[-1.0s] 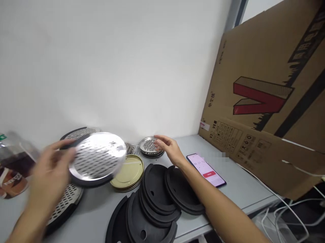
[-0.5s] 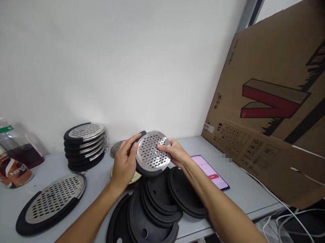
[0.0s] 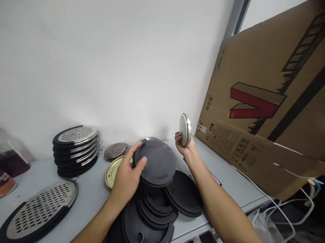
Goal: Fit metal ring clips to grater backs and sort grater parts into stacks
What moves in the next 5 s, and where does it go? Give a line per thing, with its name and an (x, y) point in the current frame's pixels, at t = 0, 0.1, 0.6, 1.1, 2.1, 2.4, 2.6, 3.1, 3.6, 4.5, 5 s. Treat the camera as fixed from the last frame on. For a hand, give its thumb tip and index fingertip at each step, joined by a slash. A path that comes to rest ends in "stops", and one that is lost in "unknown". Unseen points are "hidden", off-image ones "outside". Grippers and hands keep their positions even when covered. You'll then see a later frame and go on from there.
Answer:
black plastic grater back: (155, 163) (168, 175) (171, 183) stops
perforated steel grater lid: (185, 137) (193, 133) (182, 138) (169, 144) (161, 145) (166, 139) (170, 137) (149, 145) stops
round metal tray: hidden (188, 132) (173, 139) (164, 146) (132, 145) (126, 158) (126, 170) (128, 171) (128, 172) (124, 172) (124, 172)
toothed metal mesh disc: hidden hidden hidden hidden (113, 147) (109, 161) (112, 172) (107, 176) (109, 175) (120, 147) (101, 153)
left hand: (144, 155)/(140, 143) (160, 166)/(155, 151) (174, 158)/(170, 140) (174, 160)/(164, 135) (119, 137)/(128, 135) (120, 153)/(116, 144) (117, 162)/(117, 153) (127, 171)/(125, 159) (128, 174)/(128, 159) (120, 147)/(120, 145) (105, 162)/(107, 156)

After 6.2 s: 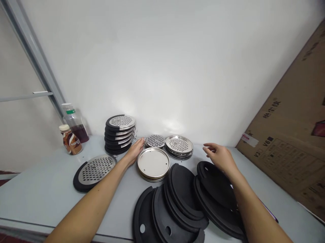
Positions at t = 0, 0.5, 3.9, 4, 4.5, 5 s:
perforated steel grater lid: (96, 169) (96, 169) (265, 142) (256, 144) (246, 144) (241, 143)
round metal tray: hidden hidden (237, 142) (231, 142) (224, 141) (223, 140)
left hand: (144, 140)/(146, 138) (145, 141)/(146, 141) (247, 166)/(235, 134) (240, 163)/(230, 133) (230, 160)/(223, 136) (228, 155)/(225, 137)
right hand: (205, 149)/(204, 147) (211, 168)/(207, 167) unknown

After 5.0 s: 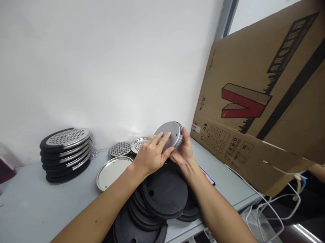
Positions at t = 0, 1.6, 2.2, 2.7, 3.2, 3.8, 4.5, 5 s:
perforated steel grater lid: (172, 138) (170, 140) (174, 132) (174, 140) (171, 141) (175, 144) (170, 136) (171, 136)
round metal tray: (168, 136) (166, 139) (167, 134) (169, 141) (165, 142) (162, 142) (124, 130) (116, 173)
left hand: (172, 148)/(170, 133) (171, 160)/(168, 135) (170, 149)/(169, 126) (179, 160)/(169, 131) (176, 159)/(165, 129) (169, 152)/(162, 128) (117, 133)/(118, 127) (106, 162)/(108, 160)
right hand: (182, 128)/(170, 129) (187, 125)/(168, 125) (182, 136)/(168, 129) (175, 133)/(168, 131) (183, 144)/(163, 131) (180, 143)/(165, 134) (190, 126)/(171, 124) (186, 125)/(171, 125)

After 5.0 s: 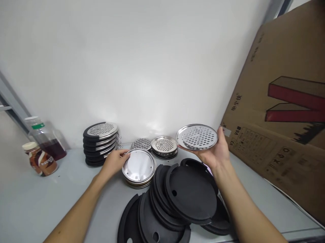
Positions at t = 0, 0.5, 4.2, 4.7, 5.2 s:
black plastic grater back: (191, 193) (191, 193) (191, 193) (182, 171) (143, 154)
perforated steel grater lid: (197, 137) (186, 140) (162, 144) stops
toothed metal mesh disc: (198, 138) (188, 140) (141, 143) stops
left hand: (131, 154)/(132, 152) (168, 151)/(168, 136) (134, 150)/(135, 147) (169, 195)/(171, 162) (142, 152)/(140, 142)
right hand: (218, 126)/(198, 124) (202, 130)/(189, 130) (196, 154)/(195, 152) (186, 151)/(183, 152) (168, 147)/(164, 142)

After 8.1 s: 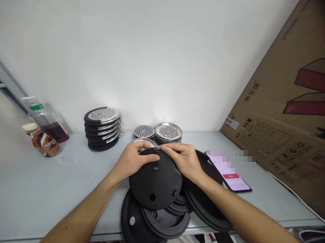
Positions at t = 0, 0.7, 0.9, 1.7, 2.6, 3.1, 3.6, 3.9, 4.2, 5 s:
black plastic grater back: (207, 165) (207, 165) (207, 165) (213, 165) (150, 149) (144, 165) (144, 178) (145, 175) (146, 174) (162, 169)
black plastic grater back: (155, 180) (160, 136) (196, 133) (199, 136) stops
metal ring clip: (157, 148) (205, 116) (234, 115) (220, 120) hidden hidden hidden hidden hidden hidden
metal ring clip: hidden hidden hidden hidden (168, 137) (166, 138) (165, 150) (165, 149) (164, 149) (170, 141)
left hand: (159, 156)/(152, 154) (164, 127)/(155, 131) (206, 128)/(199, 128) (207, 183)/(209, 173) (140, 136)/(140, 134) (138, 139)/(142, 138) (143, 145)/(147, 147) (144, 145)/(149, 143) (145, 145)/(150, 142) (148, 147)/(149, 141)
right hand: (163, 147)/(159, 147) (210, 117)/(206, 120) (240, 115)/(234, 119) (227, 118)/(223, 121) (190, 152)/(187, 153) (171, 139)/(166, 139) (172, 153)/(162, 147) (173, 152)/(162, 148) (172, 152)/(163, 147) (175, 141)/(171, 139)

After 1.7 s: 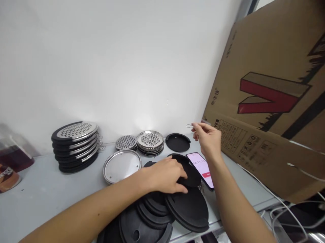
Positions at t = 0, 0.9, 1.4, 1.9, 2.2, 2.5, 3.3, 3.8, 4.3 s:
black plastic grater back: (186, 170) (122, 164) (110, 184) (113, 198) (115, 194) (117, 193) (135, 184) (136, 187) (137, 180)
metal ring clip: hidden (144, 148) (139, 150) (141, 162) (141, 161) (140, 161) (145, 153) (145, 151) hidden
left hand: (186, 188)/(187, 177) (114, 151)/(115, 148) (111, 155)/(116, 153) (119, 160)/(125, 161) (119, 160)/(126, 156) (120, 160)/(127, 156) (123, 162)/(127, 154) (119, 164)/(120, 157) (121, 160)/(123, 153)
right hand: (195, 123)/(193, 126) (170, 159)/(168, 160) (144, 150)/(139, 151) (148, 164)/(138, 159) (149, 163)/(138, 160) (148, 163)/(138, 159) (149, 152)/(146, 150) (152, 151)/(144, 159) (167, 134)/(160, 135)

